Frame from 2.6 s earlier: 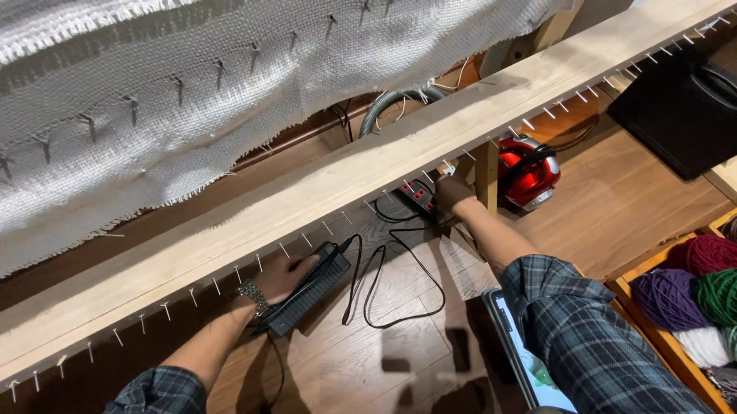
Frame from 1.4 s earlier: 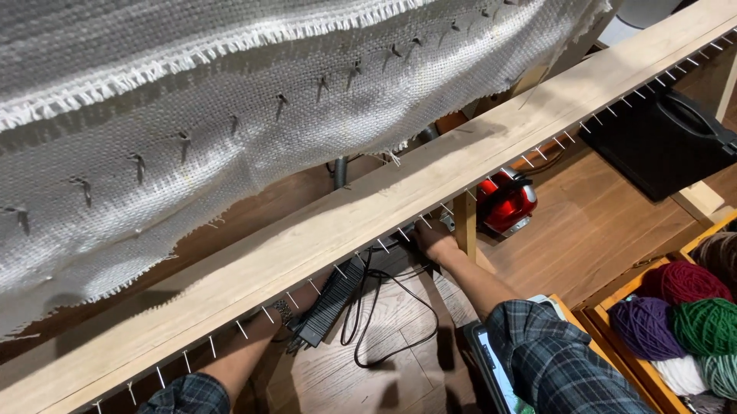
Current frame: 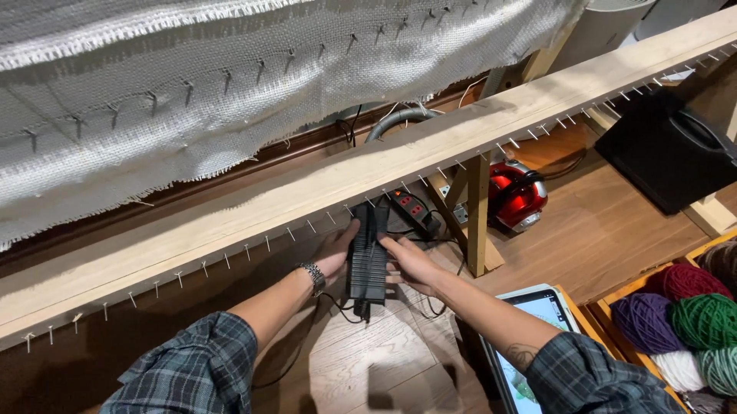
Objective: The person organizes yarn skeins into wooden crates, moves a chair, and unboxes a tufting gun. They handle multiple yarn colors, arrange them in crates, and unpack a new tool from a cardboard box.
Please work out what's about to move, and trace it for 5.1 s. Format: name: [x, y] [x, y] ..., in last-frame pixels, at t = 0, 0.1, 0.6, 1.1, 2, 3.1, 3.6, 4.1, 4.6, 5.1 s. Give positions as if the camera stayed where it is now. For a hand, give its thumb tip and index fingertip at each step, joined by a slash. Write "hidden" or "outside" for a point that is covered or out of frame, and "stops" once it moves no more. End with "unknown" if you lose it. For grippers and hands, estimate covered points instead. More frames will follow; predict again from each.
black power adapter with cable: [368, 255] [380, 255] [412, 245] [433, 248] [396, 231] [432, 295] stops
left hand: [359, 221]/[360, 236] [373, 224]/[369, 238] [375, 211]/[372, 211] [345, 287]/[347, 277] [317, 322]/[312, 304] [530, 271]/[505, 268] unknown
right hand: [378, 238]/[384, 238] [382, 237]/[391, 234] [410, 233]/[422, 232] [430, 225]/[434, 236] [398, 251]/[419, 255] [477, 239]/[479, 241] unknown

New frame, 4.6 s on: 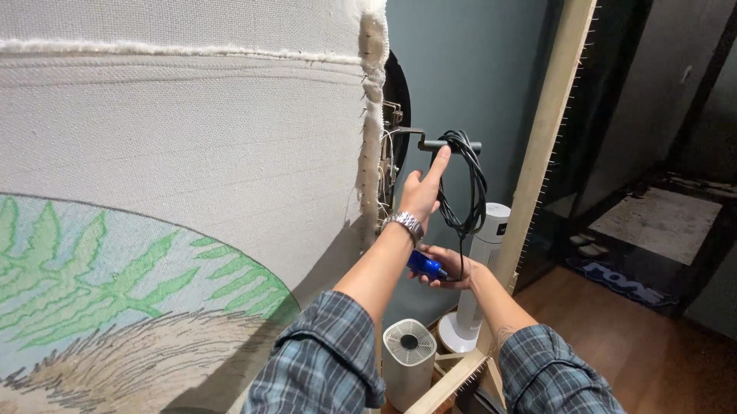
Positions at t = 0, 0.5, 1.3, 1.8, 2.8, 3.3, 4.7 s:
blue tufting gun with coiled cable: [391, 207] [392, 198] [406, 168] [416, 155] [474, 108] [475, 207] outside
left hand: [448, 149]/[420, 172] [465, 113]/[442, 134] [458, 89]/[452, 108] [446, 91]/[448, 105] [432, 96]/[449, 110] [428, 239]/[439, 233] outside
right hand: [419, 242]/[411, 258] [416, 243]/[415, 249] [425, 221]/[426, 226] [437, 211]/[435, 211] [479, 172]/[493, 168] [493, 269]/[502, 269] outside

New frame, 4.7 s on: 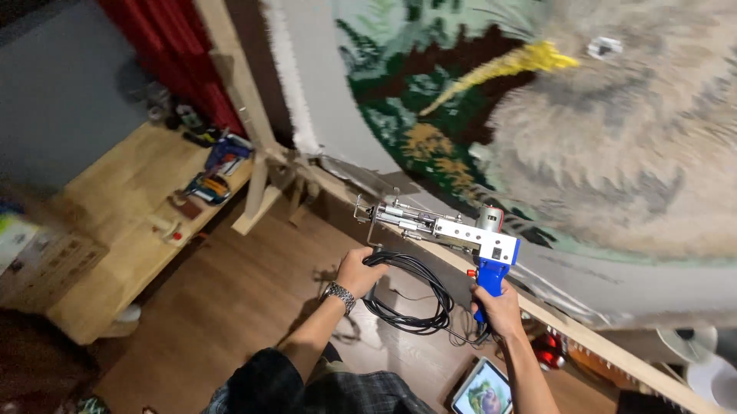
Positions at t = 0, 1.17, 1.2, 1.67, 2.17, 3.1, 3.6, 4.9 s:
blue tufting gun with coiled cable: [449, 232] outside outside outside outside outside stops
left hand: [384, 267]/[383, 265] outside outside outside outside outside outside outside
right hand: [470, 285]/[478, 290] [54, 201]/[63, 200] [43, 202]/[52, 200] outside outside outside [23, 183]/[35, 176] outside

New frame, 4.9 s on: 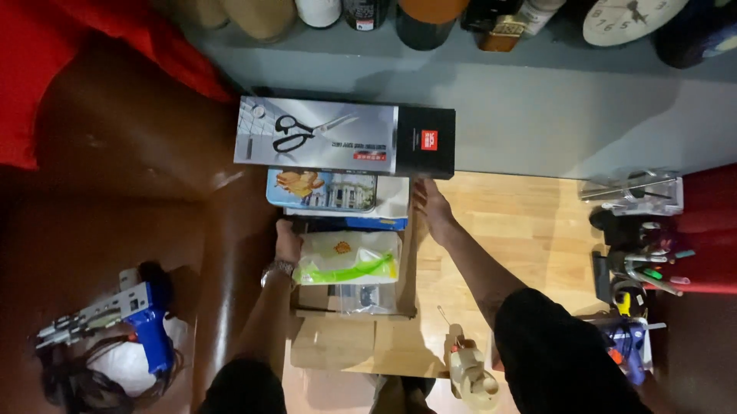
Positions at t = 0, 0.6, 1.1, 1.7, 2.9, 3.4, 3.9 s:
stack of scissors box, tin and books: [343, 161] [346, 164] [337, 165] [403, 168] [503, 198] [502, 242] [502, 242]
left hand: [289, 217]/[299, 223] [273, 187]/[295, 191] [287, 198]/[304, 201] [326, 186]/[337, 182] [422, 197]/[430, 214] [397, 250]/[403, 246] [315, 329]/[296, 327]
right hand: [425, 175]/[420, 175] [438, 166]/[412, 174] [430, 165]/[407, 171] [474, 176]/[451, 178] [548, 207]/[526, 208] [514, 289]/[511, 284] [363, 278]/[371, 273]

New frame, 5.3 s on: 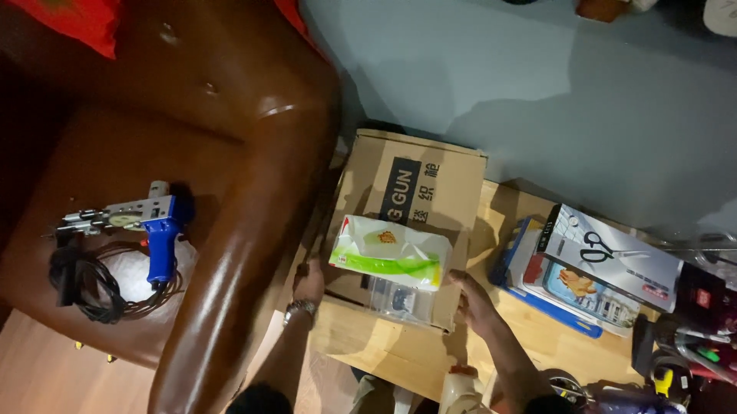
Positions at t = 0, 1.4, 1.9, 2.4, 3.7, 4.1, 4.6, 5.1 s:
cardboard tufting gun box: [403, 224] outside outside outside outside outside outside outside
green and white tissue pack: [389, 252] [389, 252] [389, 252] [389, 252] [389, 252] [389, 252] [389, 252] outside
small clear plastic parts bag: [402, 301] [402, 301] [402, 301] [402, 301] [402, 301] [402, 301] [402, 301] outside
left hand: [320, 258]/[309, 273] outside/[272, 396] outside outside outside outside outside outside

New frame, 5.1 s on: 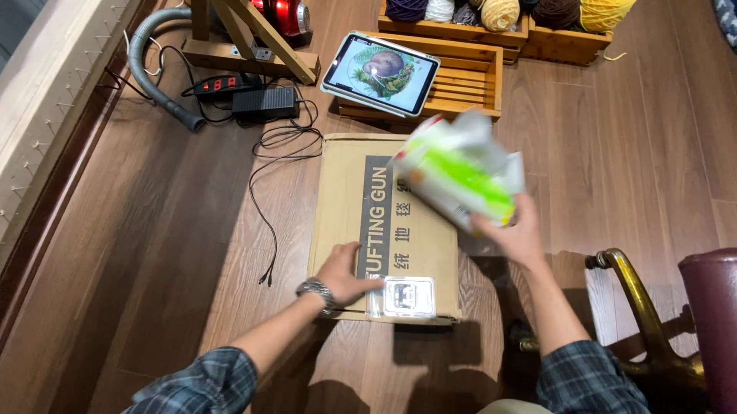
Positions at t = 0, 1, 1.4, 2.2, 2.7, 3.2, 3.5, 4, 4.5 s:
cardboard tufting gun box: [386, 228] [386, 228] [386, 228] [414, 219] [332, 212] [323, 211] stops
green and white tissue pack: [461, 173] [532, 183] stops
small clear plastic parts bag: [402, 298] [483, 204] [491, 199] [491, 199] [491, 199] [475, 196] [474, 195] [476, 189] [478, 190]
left hand: [382, 283]/[359, 247] [484, 268]/[479, 248] [455, 264]/[443, 247] [353, 173]/[324, 173] [253, 163]/[210, 81] [219, 172]/[178, 159] [223, 175]/[184, 166] [288, 184]/[270, 174] [361, 222]/[354, 216]
right hand: [477, 225]/[499, 198] [497, 215]/[507, 203] [469, 215]/[466, 216] [502, 205]/[498, 200] [381, 177]/[370, 170] [470, 199]/[471, 197] [492, 188]/[469, 211] [469, 191]/[459, 209] [454, 203]/[458, 210]

